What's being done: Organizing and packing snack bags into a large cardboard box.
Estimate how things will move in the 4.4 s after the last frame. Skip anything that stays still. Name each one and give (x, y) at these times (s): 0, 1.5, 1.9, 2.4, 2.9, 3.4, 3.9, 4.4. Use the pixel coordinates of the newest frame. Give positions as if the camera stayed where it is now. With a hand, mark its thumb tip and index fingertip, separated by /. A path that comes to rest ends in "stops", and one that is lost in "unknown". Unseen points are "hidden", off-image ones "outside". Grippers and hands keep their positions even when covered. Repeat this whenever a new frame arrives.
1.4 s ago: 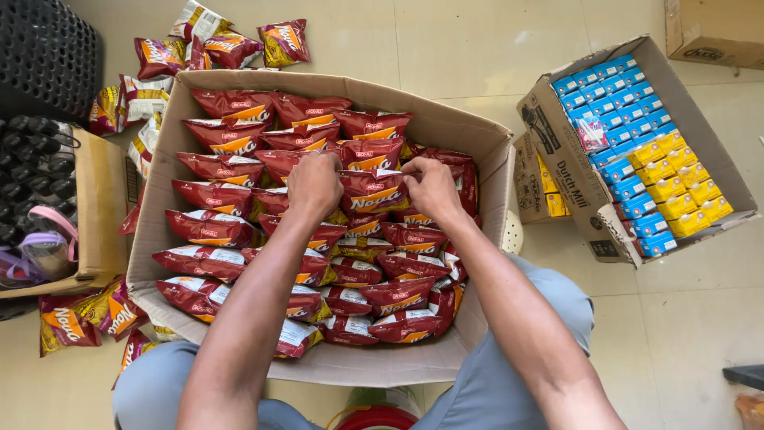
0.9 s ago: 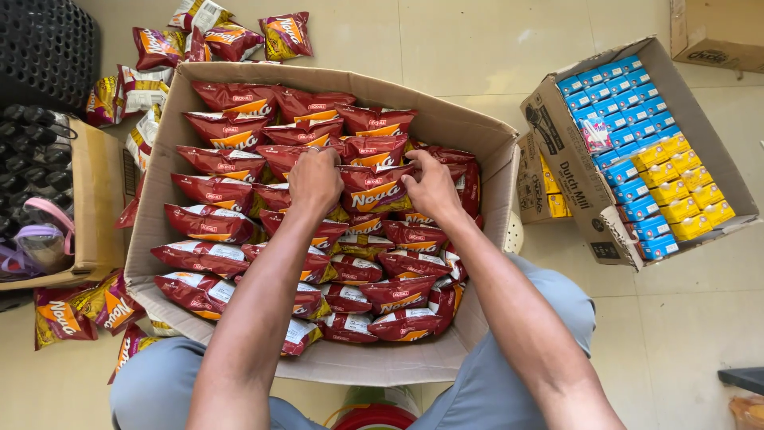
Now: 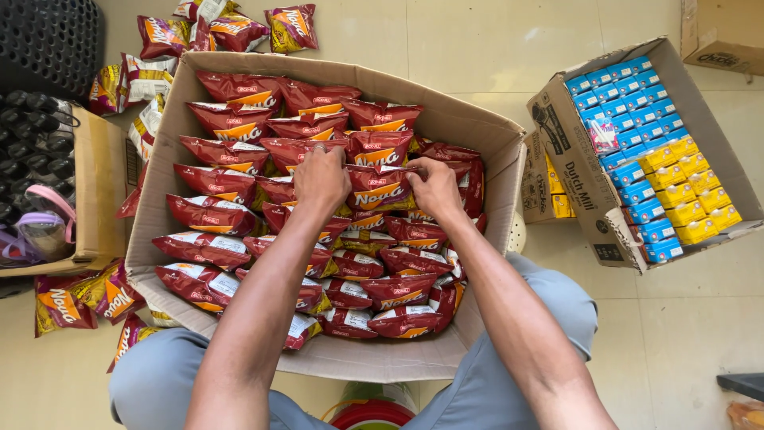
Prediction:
red Nova snack bag: (378, 188) (396, 117) stops
red Nova snack bag: (129, 340) (129, 340) (129, 340) (129, 340) (146, 342) (206, 317) (125, 353) outside
left hand: (338, 169)/(337, 164) (214, 190)/(202, 189) (65, 325)/(64, 328) (211, 332)/(186, 331) (254, 310)/(219, 308) (240, 302)/(242, 305) (188, 326)/(203, 325) (5, 396)/(30, 387)
right hand: (408, 173)/(410, 163) (387, 165)/(413, 128) (290, 232)/(274, 206) (140, 347)/(138, 321) (215, 308)/(219, 286) (237, 289)/(245, 272) (203, 295)/(222, 261) (46, 312)/(58, 311)

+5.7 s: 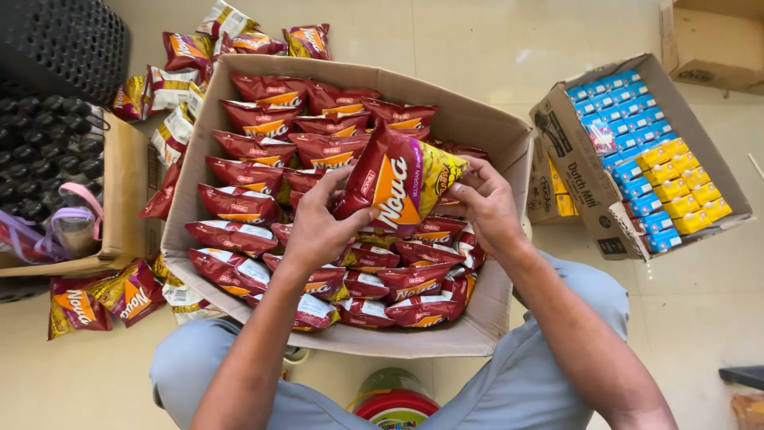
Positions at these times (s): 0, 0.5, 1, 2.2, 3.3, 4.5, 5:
red Nova snack bag: (400, 179) (443, 173) (440, 190) (433, 202) (423, 200) (345, 201) (345, 201)
red Nova snack bag: (189, 301) (189, 301) (189, 301) (189, 301) (189, 301) (178, 353) (162, 352)
left hand: (375, 212)/(358, 171) (421, 186)/(426, 159) (420, 189)/(431, 168) (407, 196)/(411, 184) (335, 192)/(328, 151) (216, 324)/(210, 315) (190, 336)/(185, 332)
right hand: (454, 184)/(453, 160) (458, 183)/(464, 153) (463, 188)/(463, 181) (448, 194)/(450, 190) (436, 184)/(447, 166) (151, 347)/(164, 324) (162, 343)/(179, 317)

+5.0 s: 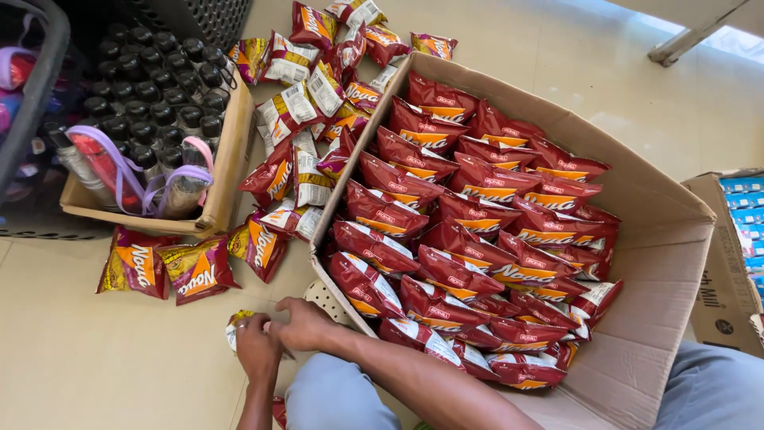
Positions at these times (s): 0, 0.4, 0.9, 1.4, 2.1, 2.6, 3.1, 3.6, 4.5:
red Nova snack bag: (245, 331) (249, 281) (236, 303) (466, 289) (487, 325) (497, 326) (502, 330) (505, 331) (487, 327)
left hand: (273, 325)/(269, 318) (225, 297)/(214, 301) (191, 326)/(168, 328) (545, 391)/(522, 298) (506, 352)/(512, 304) (544, 348)/(536, 320) (546, 346)/(534, 320) (542, 344)/(521, 318) (508, 301)/(508, 299)
right hand: (269, 328)/(282, 305) (269, 327)/(282, 264) (295, 315)/(281, 287) (517, 326)/(513, 325) (565, 342)/(555, 308) (559, 352)/(545, 326) (559, 366)/(547, 334) (579, 353)/(564, 334) (560, 379)/(550, 344)

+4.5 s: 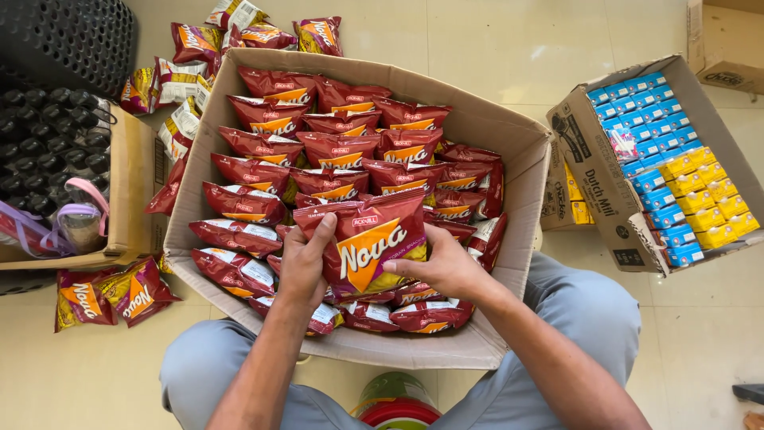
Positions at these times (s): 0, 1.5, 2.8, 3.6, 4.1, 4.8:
red Nova snack bag: (364, 244) (345, 216) (427, 233) (416, 236) (416, 237) (385, 239)
left hand: (329, 218)/(337, 216) (293, 197)/(304, 192) (395, 221)/(396, 202) (382, 217)/(393, 211) (380, 220)/(391, 212) (173, 265)/(134, 243)
right hand: (387, 267)/(387, 239) (421, 239)/(413, 228) (459, 227)/(460, 223) (449, 236)/(451, 228) (449, 237)/(450, 230) (389, 278)/(388, 253)

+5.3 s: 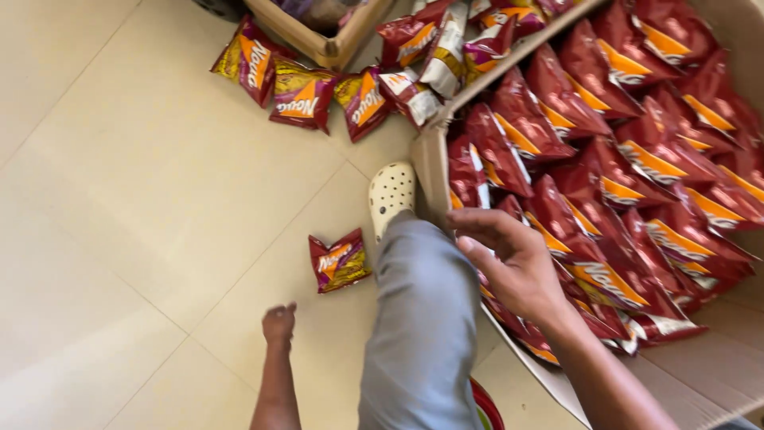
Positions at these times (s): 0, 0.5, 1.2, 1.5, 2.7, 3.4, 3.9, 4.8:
red Nova snack bag: (302, 96) (302, 96) (302, 96) (302, 96) (354, 177) (439, 131) (758, 283) (742, 395)
crumpled red Nova snack bag: (339, 260) (352, 235) (356, 248) stops
left hand: (296, 303)/(288, 309) (349, 245)/(336, 243) (358, 177)/(339, 143) (343, 151)/(319, 125) (326, 171)/(343, 186) (326, 126)/(379, 124) (630, 274)/(595, 274) (702, 345)/(701, 330)
right hand: (464, 243)/(458, 218) (366, 169)/(373, 162) (354, 178)/(366, 169) (354, 178)/(367, 170) (370, 172)/(392, 159) (593, 354)/(544, 147) outside (750, 392)/(740, 373)

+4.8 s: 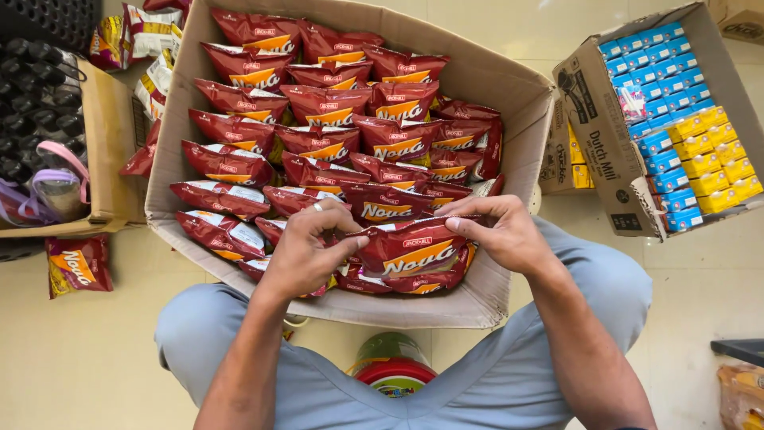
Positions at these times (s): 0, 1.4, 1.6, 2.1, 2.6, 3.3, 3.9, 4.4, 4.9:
red Nova snack bag: (408, 250) (431, 204) (428, 205) (423, 204) (424, 207) (415, 218) stops
red Nova snack bag: (115, 269) (115, 269) (115, 269) (115, 269) (115, 269) (115, 269) (115, 269) (115, 269) (169, 247)
left hand: (363, 243)/(353, 235) (399, 182)/(398, 178) (393, 182)/(393, 180) (395, 181)/(389, 173) (393, 184)/(388, 172) (317, 191)/(286, 154) (224, 320)/(215, 325) (207, 265)/(203, 274) (212, 257)/(219, 263)
right hand: (452, 225)/(444, 216) (464, 205)/(466, 203) (461, 203)/(463, 202) (458, 198)/(463, 197) (454, 199)/(461, 193) (440, 186)/(444, 168) (190, 324)/(192, 319) (235, 268)/(242, 260) (243, 265)/(253, 251)

